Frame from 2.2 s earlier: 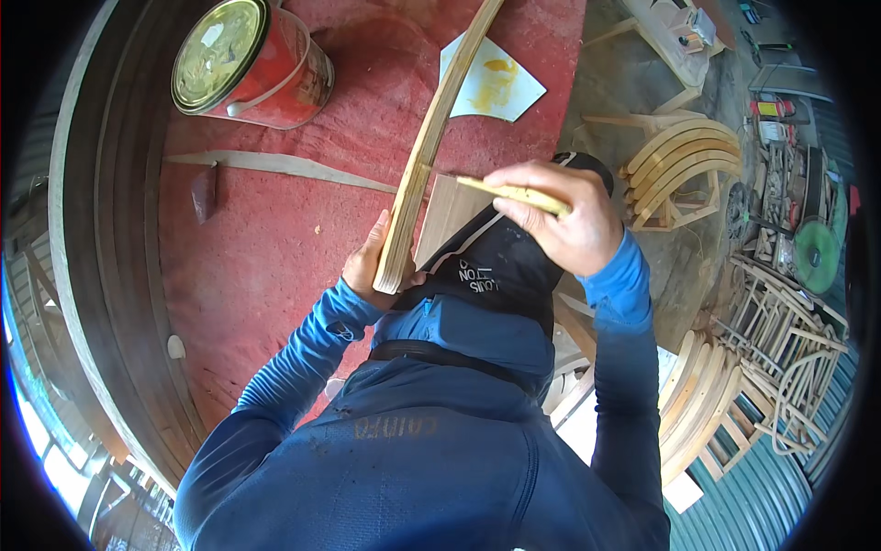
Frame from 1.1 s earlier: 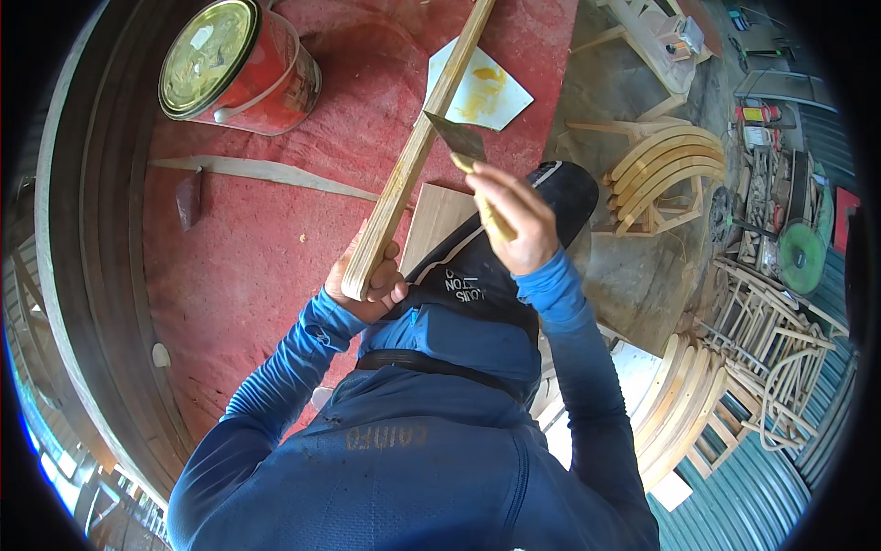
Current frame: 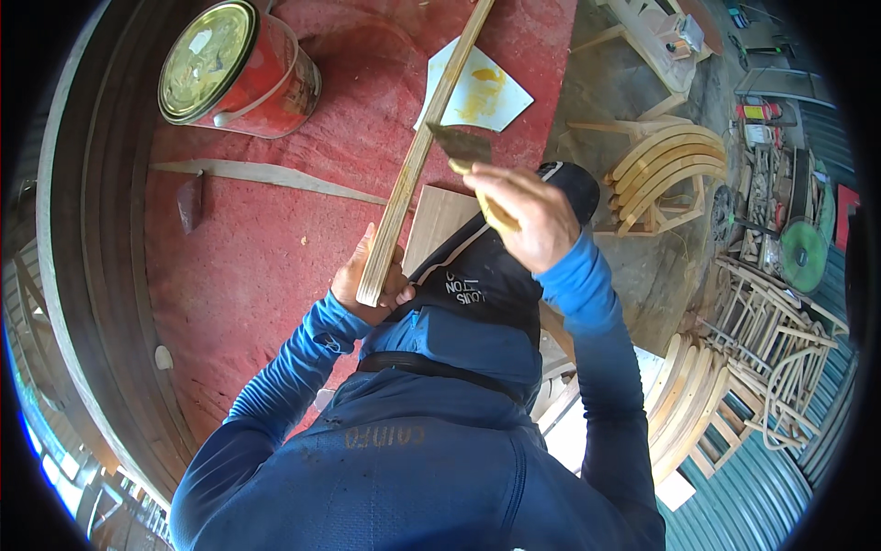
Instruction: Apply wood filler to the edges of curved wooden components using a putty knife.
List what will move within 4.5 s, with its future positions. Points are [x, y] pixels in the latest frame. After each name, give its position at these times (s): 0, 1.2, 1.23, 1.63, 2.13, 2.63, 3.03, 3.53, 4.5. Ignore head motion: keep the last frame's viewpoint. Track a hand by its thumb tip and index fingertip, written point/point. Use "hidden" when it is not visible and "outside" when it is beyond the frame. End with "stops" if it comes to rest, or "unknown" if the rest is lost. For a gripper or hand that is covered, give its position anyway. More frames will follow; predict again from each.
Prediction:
curved laminated wooden piece: [424, 135] [423, 145] [423, 146] [425, 144] [434, 116] [423, 134] [409, 149] [438, 94] [747, 291]
yellow-handled putty knife: [471, 174] [488, 235] [484, 227] [469, 247] [489, 88] [527, 142] [442, 171] [443, 183] [458, 182]
left hand: [364, 226]/[391, 253] [367, 225]/[398, 252] [367, 224]/[398, 251] [370, 224]/[406, 253] [367, 226]/[403, 256] [365, 224]/[400, 244] [366, 225]/[397, 238] [357, 222]/[397, 233] [394, 233]/[429, 266]
right hand: [491, 200]/[475, 176] [507, 270]/[498, 243] [505, 260]/[496, 235] [491, 264]/[474, 239] [488, 102]/[483, 87] [521, 156]/[515, 134] [444, 199]/[435, 187] [450, 206]/[447, 188] [723, 337]/[730, 294]

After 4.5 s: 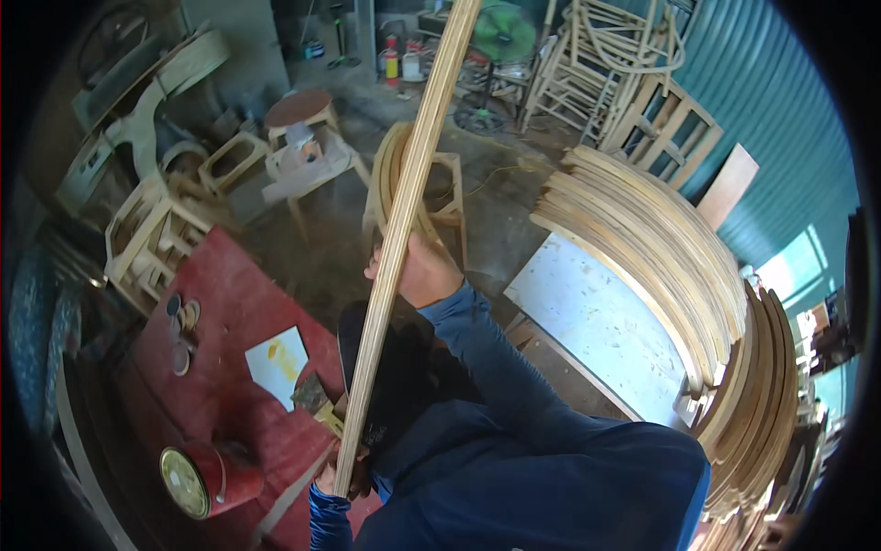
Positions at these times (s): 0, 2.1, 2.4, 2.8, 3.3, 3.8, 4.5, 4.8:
curved laminated wooden piece: [409, 193] [456, 310] [452, 310] [451, 308] [450, 307] [458, 321] [421, 236] [402, 194]
left hand: [320, 458]/[362, 446] [346, 389]/[381, 417] [346, 379]/[382, 409] [360, 418]/[387, 416] [378, 423]/[357, 398] [376, 428]/[353, 408] [396, 398]/[397, 389] [386, 331]/[391, 332]
right hand: [425, 235]/[387, 232] [540, 236]/[514, 224] [547, 237]/[522, 222] [543, 218]/[513, 201] [544, 214]/[502, 210] [570, 211]/[536, 199] [478, 207]/[461, 220] [515, 280]/[521, 271]

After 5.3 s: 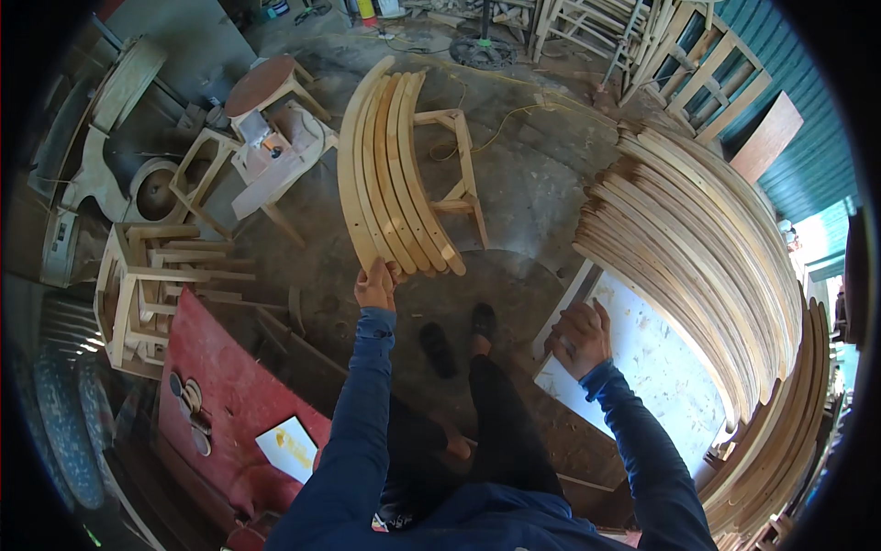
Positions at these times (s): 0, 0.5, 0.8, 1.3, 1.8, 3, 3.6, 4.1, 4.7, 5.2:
curved laminated wooden piece: [350, 154] [363, 165] [362, 167] [364, 184] stops
curved laminated wooden piece: hidden hidden hidden hidden hidden [772, 241] [740, 363] [684, 322] [298, 463] [277, 478]
left hand: [378, 260]/[382, 260] [391, 248]/[398, 247] [398, 246]/[401, 250] [415, 264]/[391, 275] [443, 238]/[417, 230] [681, 172]/[693, 158] [618, 398]/[616, 370] [464, 468]/[462, 452] [354, 540]/[332, 537] [347, 527]/[333, 526]
right hand: [558, 341]/[561, 328] [563, 347]/[560, 331] [565, 347]/[562, 333] [564, 345]/[562, 332] [559, 347]/[559, 335] [534, 330]/[537, 318] [535, 327]/[538, 312] [546, 321]/[551, 312] [562, 298]/[564, 285] [517, 317]/[511, 305]

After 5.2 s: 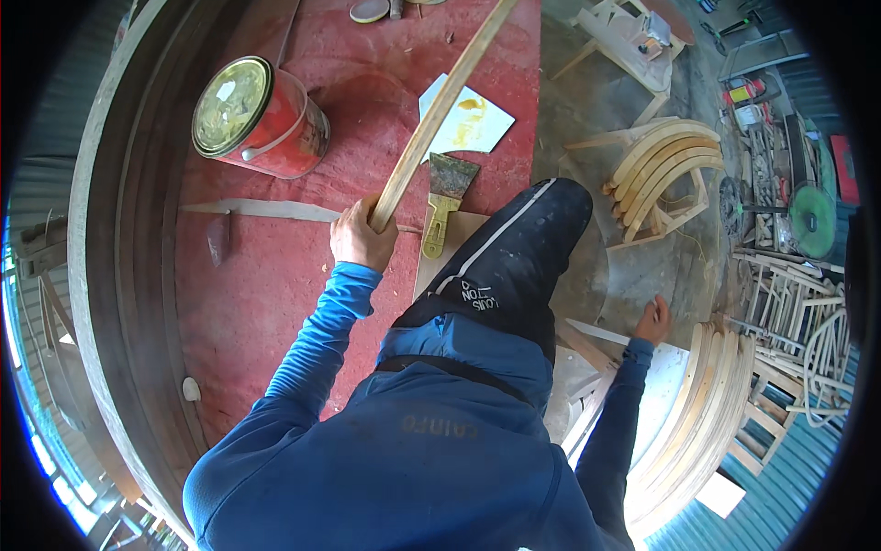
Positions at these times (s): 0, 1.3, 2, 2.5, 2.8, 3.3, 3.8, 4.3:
yellow-handled putty knife: [443, 201] [487, 145] [488, 121] [519, 119] [552, 161] [527, 192] [499, 198] [497, 191]
curved laminated wooden piece: [438, 110] [428, 102] [416, 105] [432, 98] [468, 110] [475, 125] stops
left hand: [390, 219]/[378, 200] [385, 209]/[375, 200] [382, 208]/[373, 198] [395, 217]/[391, 200] [434, 239]/[415, 204] [443, 256]/[420, 216] stops
right hand: [651, 303]/[656, 295] [485, 163]/[480, 151] [502, 144]/[483, 127] [538, 128]/[535, 113] [578, 180]/[577, 156] [534, 213]/[533, 192] [514, 238]/[503, 215] [511, 234]/[496, 211]

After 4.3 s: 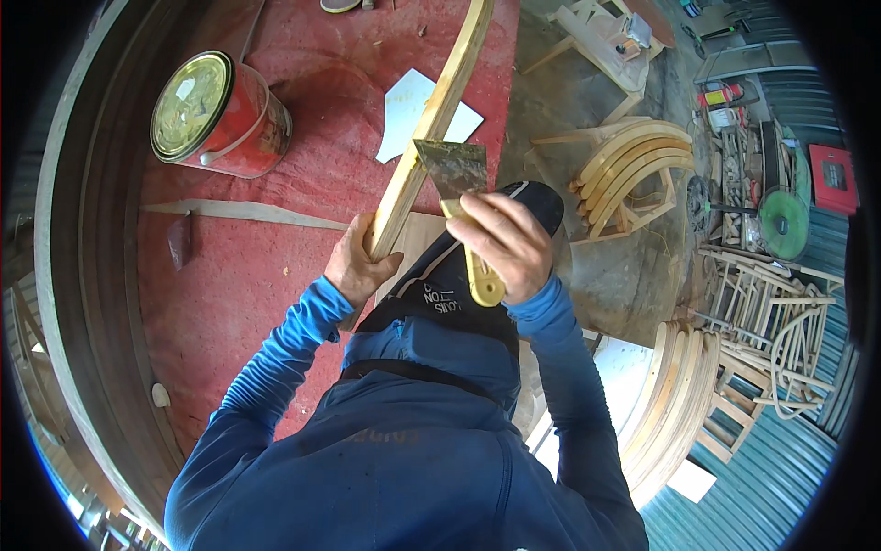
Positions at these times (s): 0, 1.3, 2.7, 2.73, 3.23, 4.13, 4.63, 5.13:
yellow-handled putty knife: [463, 207] [462, 242] [489, 214] [484, 217] [507, 195] [495, 188] [527, 184] [517, 165]
curved laminated wooden piece: [436, 121] [437, 120] [451, 133] [451, 133] [449, 130] [449, 141] [451, 134] [449, 143]
right hand: [475, 244]/[461, 222] [470, 272]/[455, 251] [498, 246]/[488, 225] [492, 249]/[482, 229] [512, 216]/[512, 198] [509, 164]/[502, 158] [554, 167]/[542, 159] [534, 146]/[529, 143]

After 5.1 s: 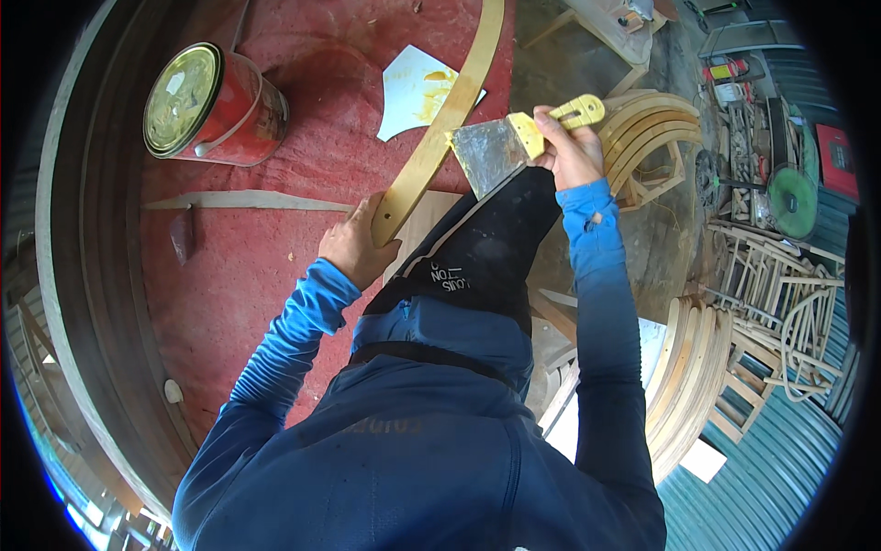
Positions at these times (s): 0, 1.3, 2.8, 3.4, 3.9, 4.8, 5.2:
yellow-handled putty knife: [523, 136] [553, 150] [518, 308] [514, 291] [530, 317] [546, 271] [542, 330]
curved laminated wooden piece: [452, 117] [404, 110] [484, 102] [485, 98] [480, 98] [481, 101] [488, 100]
left hand: [393, 244]/[377, 194] [389, 224]/[402, 184] [459, 87]/[486, 120] [456, 89]/[484, 122] [455, 90]/[482, 121] [458, 91]/[480, 122] [467, 87]/[486, 120]
right hand: [540, 117]/[534, 115] [589, 148]/[582, 127] [527, 344]/[523, 332] [523, 331]/[514, 317] [542, 344]/[536, 328] [547, 316]/[546, 295] [549, 355]/[548, 339]

